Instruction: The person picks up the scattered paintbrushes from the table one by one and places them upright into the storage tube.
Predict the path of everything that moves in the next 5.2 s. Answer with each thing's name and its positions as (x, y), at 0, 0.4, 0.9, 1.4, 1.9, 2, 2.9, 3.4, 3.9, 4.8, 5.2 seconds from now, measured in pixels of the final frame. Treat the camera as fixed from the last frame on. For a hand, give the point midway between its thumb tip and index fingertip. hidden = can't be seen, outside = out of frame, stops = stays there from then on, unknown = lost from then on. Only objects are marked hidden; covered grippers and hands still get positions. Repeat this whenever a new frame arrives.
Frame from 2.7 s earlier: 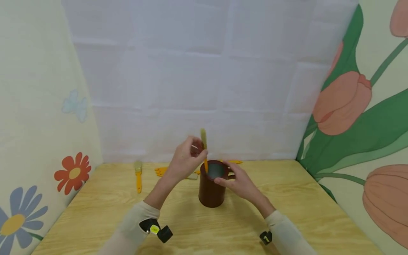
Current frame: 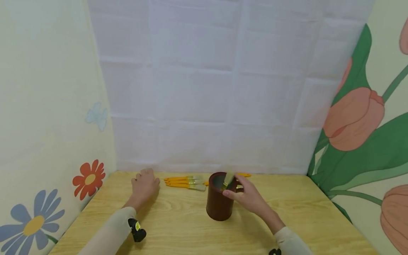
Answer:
yellow-handled paintbrush: hidden (149, 192) (149, 189) (150, 178) (158, 170) (160, 169) (191, 162) (209, 163) (212, 161) (220, 175) (223, 177)
left hand: (147, 179) (143, 180) (140, 181) (142, 180) (150, 172) (153, 171) (188, 161) (206, 155) (206, 154) (214, 177) (216, 179)

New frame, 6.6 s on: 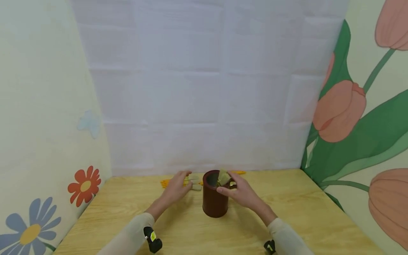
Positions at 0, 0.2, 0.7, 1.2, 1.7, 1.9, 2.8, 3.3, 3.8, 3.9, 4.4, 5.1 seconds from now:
yellow-handled paintbrush: (192, 187) (188, 187) (187, 188) (186, 191) (185, 188) (186, 184) (195, 170) (207, 165) (212, 165) (213, 168) (219, 174) (223, 177)
left hand: (186, 178) (183, 182) (181, 188) (182, 192) (179, 188) (181, 183) (194, 163) (204, 159) (206, 160) (208, 163) (212, 176) (205, 170)

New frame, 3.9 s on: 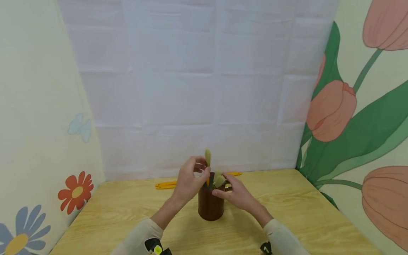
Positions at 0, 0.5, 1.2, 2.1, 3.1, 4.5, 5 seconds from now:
yellow-handled paintbrush: (208, 170) (214, 176) (218, 179) stops
yellow-handled paintbrush: (167, 187) (167, 187) (167, 187) (180, 184) (183, 186) (183, 174) (190, 160)
left hand: (202, 165) (207, 178) (200, 172) (176, 181) (178, 190) (180, 175) (190, 158)

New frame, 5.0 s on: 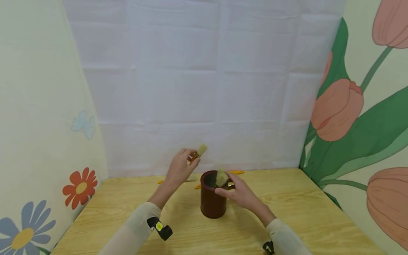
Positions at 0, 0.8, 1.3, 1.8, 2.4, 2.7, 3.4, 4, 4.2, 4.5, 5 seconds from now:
yellow-handled paintbrush: (193, 159) (211, 164) (217, 171) (216, 178) stops
yellow-handled paintbrush: (185, 180) (185, 180) (185, 180) (185, 180) (185, 180) (185, 180) (181, 187) (179, 188) (178, 187) (178, 187) (188, 176)
left hand: (193, 156) (207, 157) (211, 168) (210, 167) (190, 165) (179, 174) (176, 181) (175, 187) (175, 186) (175, 185) (187, 167)

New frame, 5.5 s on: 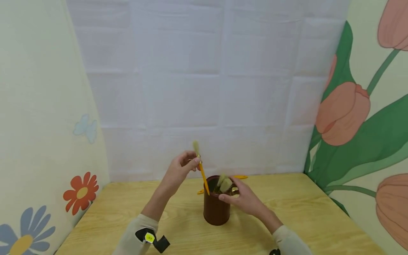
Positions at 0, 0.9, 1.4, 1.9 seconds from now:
yellow-handled paintbrush: (202, 169) (213, 179) stops
left hand: (193, 159) (207, 173) (208, 180) (202, 179)
right hand: (215, 184) (214, 184) (213, 184) (221, 179)

